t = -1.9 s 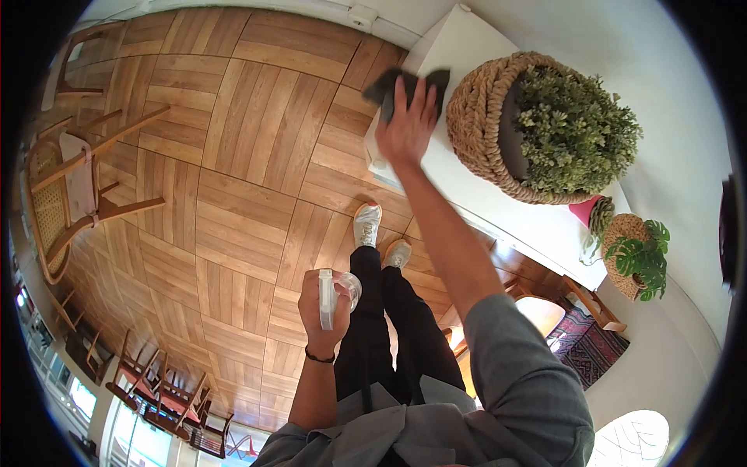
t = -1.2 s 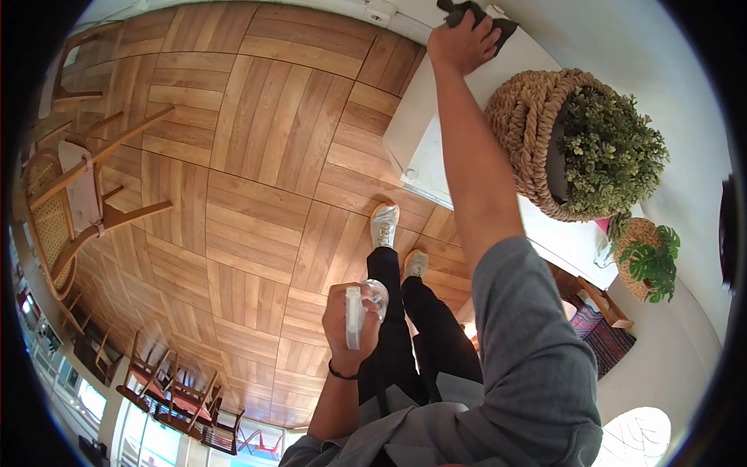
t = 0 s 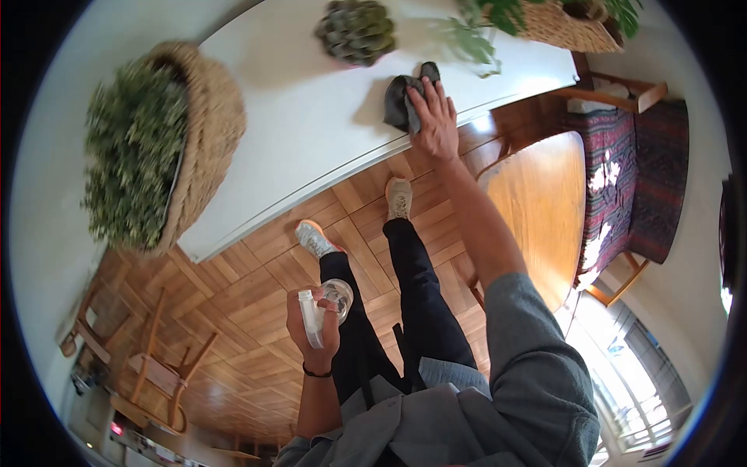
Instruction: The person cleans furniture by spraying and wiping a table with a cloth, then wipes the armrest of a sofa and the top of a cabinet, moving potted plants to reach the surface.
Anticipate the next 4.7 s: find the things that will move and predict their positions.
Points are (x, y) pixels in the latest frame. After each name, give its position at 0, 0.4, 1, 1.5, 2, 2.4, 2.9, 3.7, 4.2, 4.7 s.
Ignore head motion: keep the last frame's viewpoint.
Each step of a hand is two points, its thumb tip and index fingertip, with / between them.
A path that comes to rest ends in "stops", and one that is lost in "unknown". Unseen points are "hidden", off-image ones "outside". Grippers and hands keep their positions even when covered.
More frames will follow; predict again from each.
dark gray cloth: (411, 98) (534, 66) (522, 82) (255, 200) (270, 92) (252, 28) (366, 109) (391, 3) outside outside
clear spray bottle: (324, 308) (420, 260) (420, 253) (292, 308) (261, 320) (269, 314) (305, 263) (397, 204) (346, 157) (343, 160)
left hand: (328, 308)/(318, 298) (422, 261)/(416, 249) (428, 253)/(421, 241) (299, 306)/(289, 293) (267, 318)/(255, 307) (274, 312)/(263, 300) (307, 257)/(300, 249) (403, 197)/(394, 184) (354, 152)/(343, 139) (347, 156)/(339, 145)
right hand: (418, 126)/(411, 88) (527, 79)/(540, 60) (510, 94)/(525, 72) (270, 222)/(250, 201) (271, 110)/(258, 80) (253, 58)/(241, 31) (374, 133)/(364, 99) (388, 21)/outside (340, 5)/outside outside

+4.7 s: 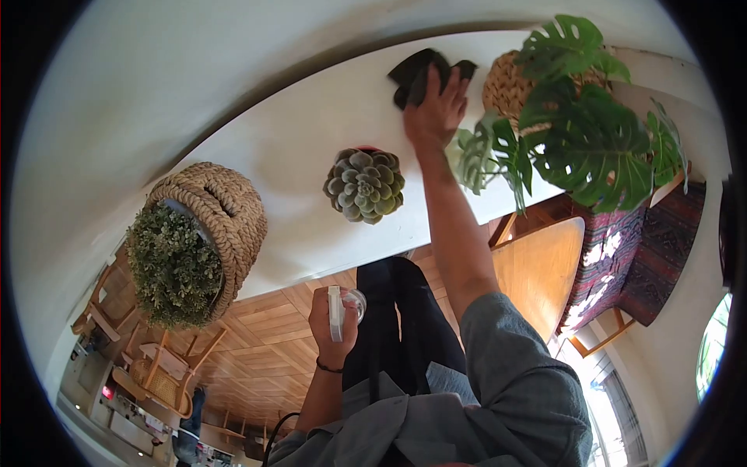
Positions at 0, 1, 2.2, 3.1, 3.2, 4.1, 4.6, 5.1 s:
dark gray cloth: (428, 77) (550, 182) (279, 273) (473, 210) (512, 195) (412, 223) (469, 154) (344, 257)
clear spray bottle: (344, 309) (444, 326) (341, 382) (439, 364) (458, 356) (407, 352) (360, 360) (361, 365)
left hand: (348, 304)/(343, 296) (450, 324)/(446, 316) (347, 377)/(341, 373) (443, 359)/(441, 352) (461, 352)/(460, 345) (409, 348)/(407, 342) (362, 356)/(356, 349) (364, 360)/(358, 356)
right hand: (412, 99)/(431, 65) (543, 198)/(555, 178) (287, 288)/(271, 273) (474, 225)/(472, 203) (509, 213)/(513, 189) (411, 245)/(407, 222) (461, 161)/(481, 138) (351, 280)/(336, 262)

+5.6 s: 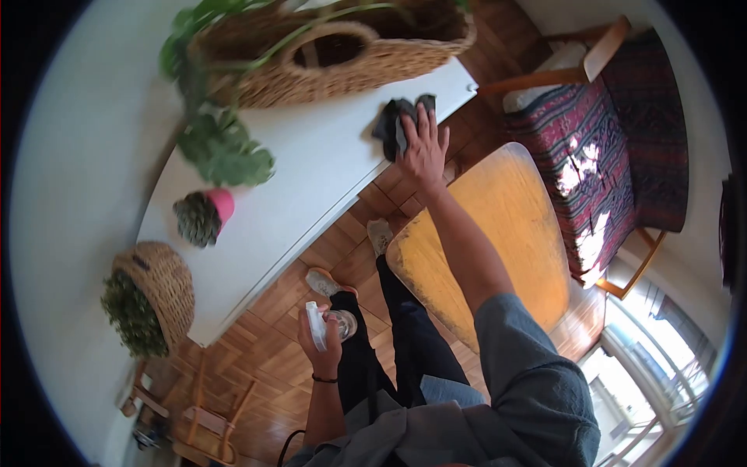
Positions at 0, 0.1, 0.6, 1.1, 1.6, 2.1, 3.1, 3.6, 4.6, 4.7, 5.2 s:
dark gray cloth: (403, 124) (424, 97) (434, 84) (399, 15) outside (305, 28) (420, 96) (274, 254) (217, 308) (212, 325) (205, 339)
clear spray bottle: (329, 326) (352, 314) (412, 268) (407, 199) hidden hidden (386, 273) (347, 372) (268, 398) (269, 401) (273, 411)
left hand: (331, 317)/(324, 314) (355, 306)/(349, 301) (419, 262)/(413, 252) (421, 196)/(415, 188) (381, 186)/(377, 181) unknown
right hand: (400, 145)/(406, 114) (423, 116)/(430, 85) (429, 101)/(431, 76) (412, 29)/(398, 9) (376, 3)/outside (330, 42)/(298, 35) (420, 115)/(421, 90) (289, 266)/(269, 256) (231, 319)/(214, 310) (223, 331)/(207, 325) (218, 343)/(203, 343)

